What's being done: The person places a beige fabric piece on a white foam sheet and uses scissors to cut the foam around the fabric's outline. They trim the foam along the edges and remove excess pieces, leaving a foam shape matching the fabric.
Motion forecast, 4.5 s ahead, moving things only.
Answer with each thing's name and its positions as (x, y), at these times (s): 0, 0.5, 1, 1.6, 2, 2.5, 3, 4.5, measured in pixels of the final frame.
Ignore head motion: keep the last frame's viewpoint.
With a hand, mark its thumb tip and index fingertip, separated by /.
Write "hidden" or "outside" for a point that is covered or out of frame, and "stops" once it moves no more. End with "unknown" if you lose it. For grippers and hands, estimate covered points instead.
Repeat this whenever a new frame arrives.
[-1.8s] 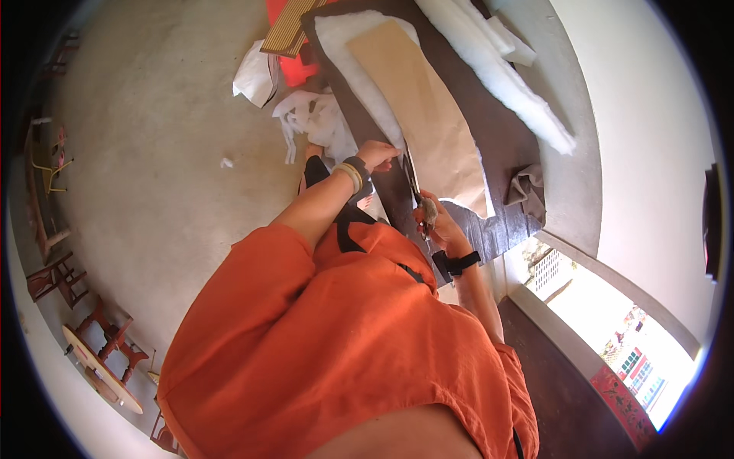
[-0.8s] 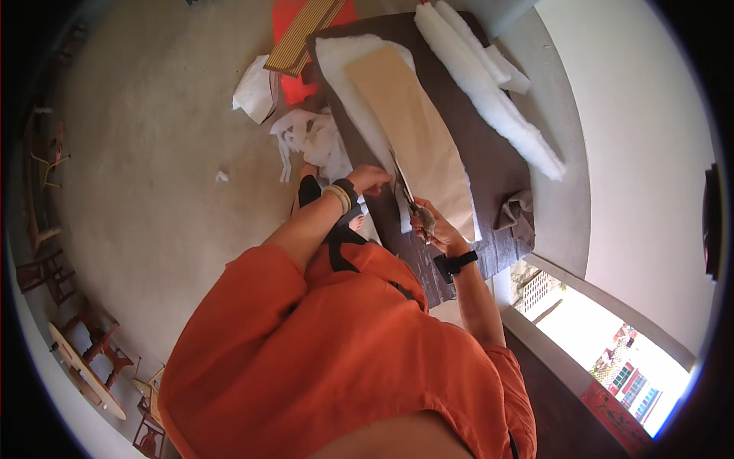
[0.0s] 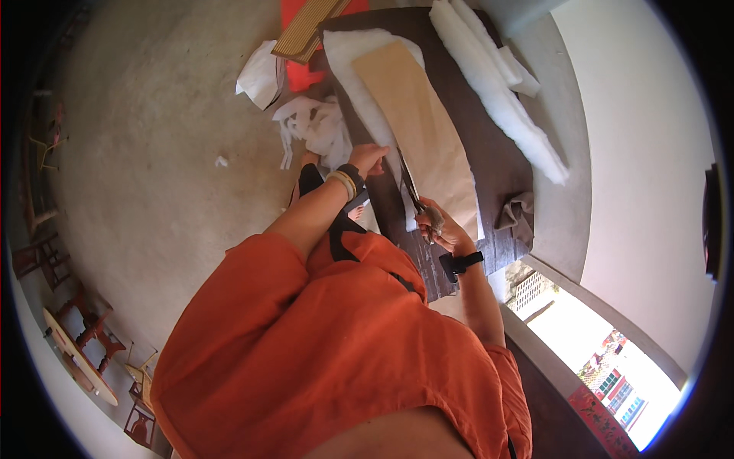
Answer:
large metal scissors: (416, 200) (412, 185) (409, 176) (405, 164) (405, 168) (403, 163) (403, 168) (387, 145)
beige fabric piece with white foam backing: (420, 131) (416, 125) (412, 122) (410, 120) (410, 121) (408, 120) (406, 114) (402, 116)
left hand: (389, 147)/(382, 155) (388, 146)/(377, 155) (390, 152)/(378, 157) (389, 156)/(376, 160) (379, 137)/(365, 148) (370, 125)/(361, 132) (374, 121)/(359, 131) (370, 132)/(354, 136)
right hand: (418, 218)/(415, 198) (417, 207)/(411, 186) (409, 195)/(408, 175) (406, 185)/(405, 165) (407, 183)/(406, 167) (406, 182)/(402, 164) (417, 193)/(403, 171) (391, 162)/(389, 146)

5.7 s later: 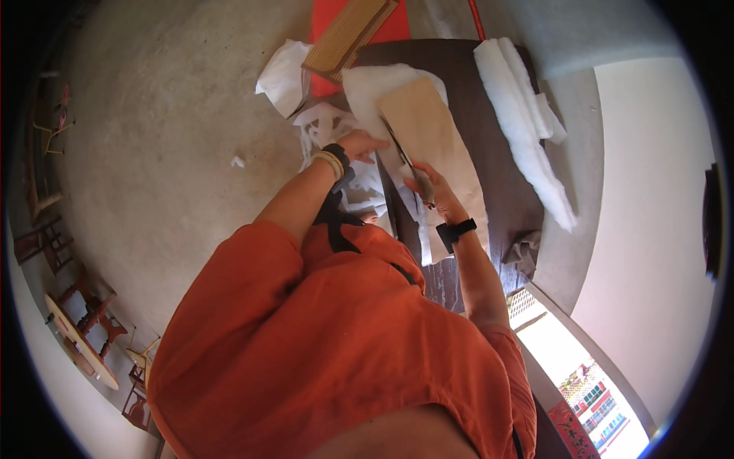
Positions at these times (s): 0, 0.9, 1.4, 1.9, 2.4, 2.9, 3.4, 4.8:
large metal scissors: (412, 168) (407, 156) (408, 163) (402, 154) (398, 148) (417, 186) (401, 195) (385, 269)
beige fabric piece with white foam backing: (434, 157) (436, 155) (433, 154) (431, 150) (435, 159) (460, 189) (452, 193) (444, 195)
long white foam strip: hidden hidden hidden hidden hidden (379, 161) (370, 119) (369, 110)
left hand: (387, 143)/(370, 150) (387, 147)/(373, 149) (376, 132)/(356, 133) (378, 138)/(365, 140) (381, 151)/(369, 151) (378, 154)/(367, 154) (361, 102)/(382, 90) (374, 72)/(389, 73)
right hand: (410, 188)/(411, 162) (403, 176)/(404, 156) (407, 190)/(407, 162) (397, 176)/(398, 150) (393, 167)/(398, 147) (408, 196)/(417, 176) (395, 213)/(406, 190) (373, 284)/(384, 269)

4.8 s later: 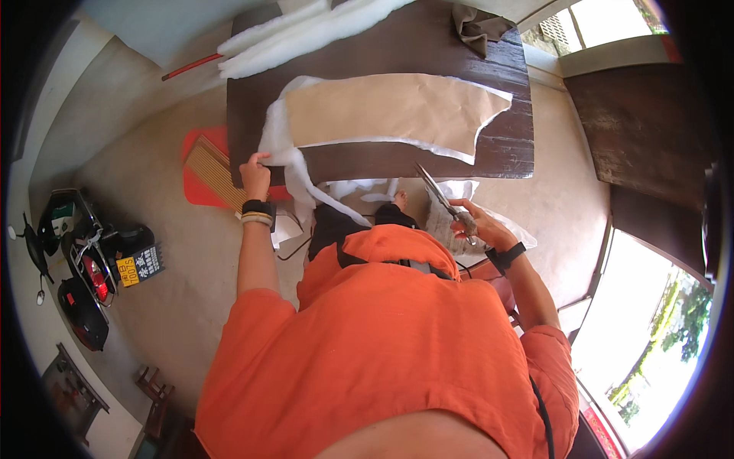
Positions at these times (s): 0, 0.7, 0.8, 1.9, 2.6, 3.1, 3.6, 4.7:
large metal scissors: (446, 204) (321, 186) (319, 186) (313, 181) (310, 182) (306, 167) (303, 151) (289, 159)
beige fabric piece with white foam backing: (396, 110) (401, 112) (402, 113) (401, 119) (394, 118) (399, 119) (396, 119) (410, 129)
long white foam strip: (297, 176) (306, 175) (306, 175) (304, 183) (293, 180) (301, 179) (298, 183) (302, 194)
left hand: (261, 170)/(264, 155) (304, 153)/(297, 147) (305, 155)/(302, 149) (308, 170)/(309, 173) (297, 168)/(304, 168) (305, 177)/(307, 180) (302, 184)/(308, 182) (295, 205)/(301, 199)
right hand: (454, 225)/(448, 204) (324, 209)/(326, 189) (321, 210)/(323, 189) (309, 206)/(318, 185) (309, 206)/(314, 189) (298, 182)/(311, 170) (299, 161)/(304, 151) (288, 182)/(294, 154)

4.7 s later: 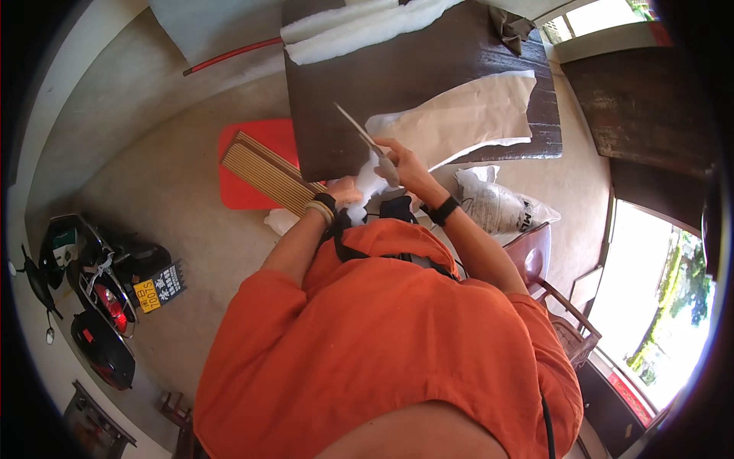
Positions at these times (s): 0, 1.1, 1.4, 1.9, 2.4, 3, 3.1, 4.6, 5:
large metal scissors: (373, 146) (444, 145) (468, 154) (470, 161) (489, 169) (496, 195) (496, 196) (435, 183) (442, 177)
beige fabric piece with white foam backing: (461, 118) (454, 115) (454, 115) (454, 115) (454, 115) (454, 114) (454, 113) (509, 118) (508, 121)
long white foam strip: (365, 186) (382, 191) (396, 194) (391, 195) (411, 179) (411, 179) (411, 179) hidden hidden
left hand: (360, 197)/(361, 191) (384, 176)/(375, 174) (393, 191)/(387, 189) (370, 204)/(359, 195) (391, 147)/(386, 145) (389, 145)/(367, 148) (391, 147)/(373, 151) (459, 140)/(451, 142) (457, 142)/(450, 143)
right hand: (376, 170)/(376, 141) (444, 170)/(447, 145) (464, 176)/(469, 153) (466, 184)/(471, 162) (477, 187)/(488, 170) (484, 204)/(496, 193) (484, 204)/(496, 193) (422, 196)/(432, 184) (431, 182)/(439, 174)

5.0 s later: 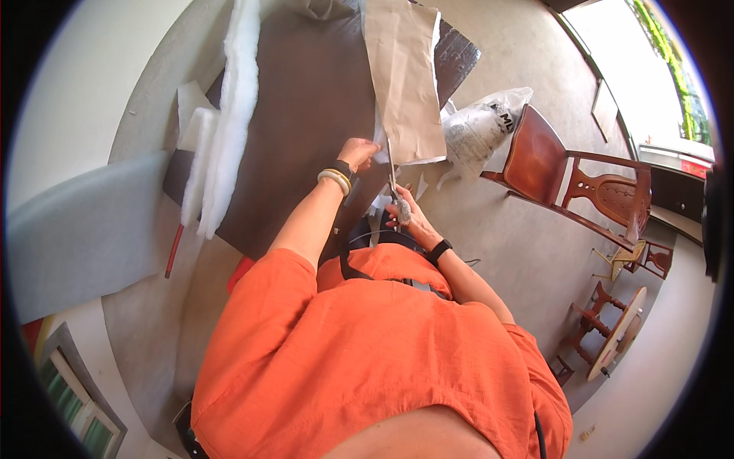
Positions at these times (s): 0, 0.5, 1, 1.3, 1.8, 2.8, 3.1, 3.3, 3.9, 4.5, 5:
large metal scissors: (395, 192) (396, 185) (394, 176) (391, 173) (388, 164) (375, 181) (373, 158) (373, 153) (355, 162) (426, 133) (481, 125)
beige fabric piece with white foam backing: (405, 78) (404, 78) (402, 78) (402, 79) (402, 81) (393, 87) (392, 88) (390, 86) (381, 89) (381, 89) (374, 81)
small white foam scrap: hidden hidden hidden hidden hidden (353, 144) (354, 151) (354, 154) (293, 154) (381, 202) hidden
left hand: (381, 146)/(378, 151) (379, 147)/(376, 153) (377, 150)/(374, 152) (377, 153)/(375, 156) (376, 158)/(374, 160) (351, 148)/(350, 151) (349, 162)/(347, 165) (352, 164)/(349, 167) (303, 164)/(304, 165) (382, 199)/(372, 202) (385, 142)/(374, 118)
right hand: (388, 209)/(392, 187) (388, 204)/(395, 186) (389, 193)/(393, 176) (386, 186)/(391, 173) (380, 176)/(386, 163) (370, 193)/(372, 175) (372, 166)/(372, 156) (366, 165)/(370, 154) (354, 182)/(354, 165) (436, 147)/(425, 132) (486, 140)/(477, 124)

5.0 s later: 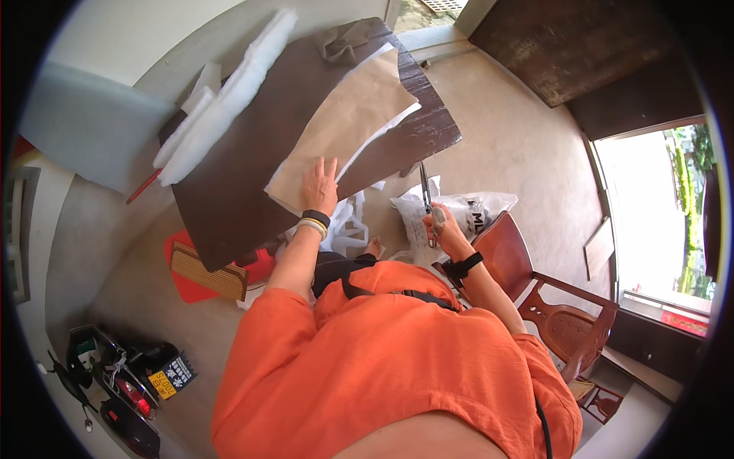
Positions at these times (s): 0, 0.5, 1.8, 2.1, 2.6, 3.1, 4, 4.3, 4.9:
large metal scissors: (428, 204) (422, 209) (438, 168) (437, 166) (434, 167) (427, 166) (425, 162) (421, 159) (411, 156)
beige fabric piece with white foam backing: (344, 127) (309, 162) (305, 168) (297, 169) stops
left hand: (333, 185)/(332, 159) (245, 182)/(245, 164) (379, 170)/(356, 142) (383, 162)/(353, 143) (383, 163)/(352, 142) (384, 163)/(350, 142) (383, 164)/(346, 143) unknown
right hand: (425, 218)/(427, 203) (423, 222)/(423, 208) (450, 185)/(437, 168) (449, 180)/(437, 167) (444, 182)/(435, 167) (432, 179)/(423, 164) (432, 175)/(422, 161) (426, 173)/(416, 158) (415, 167)/(407, 157)

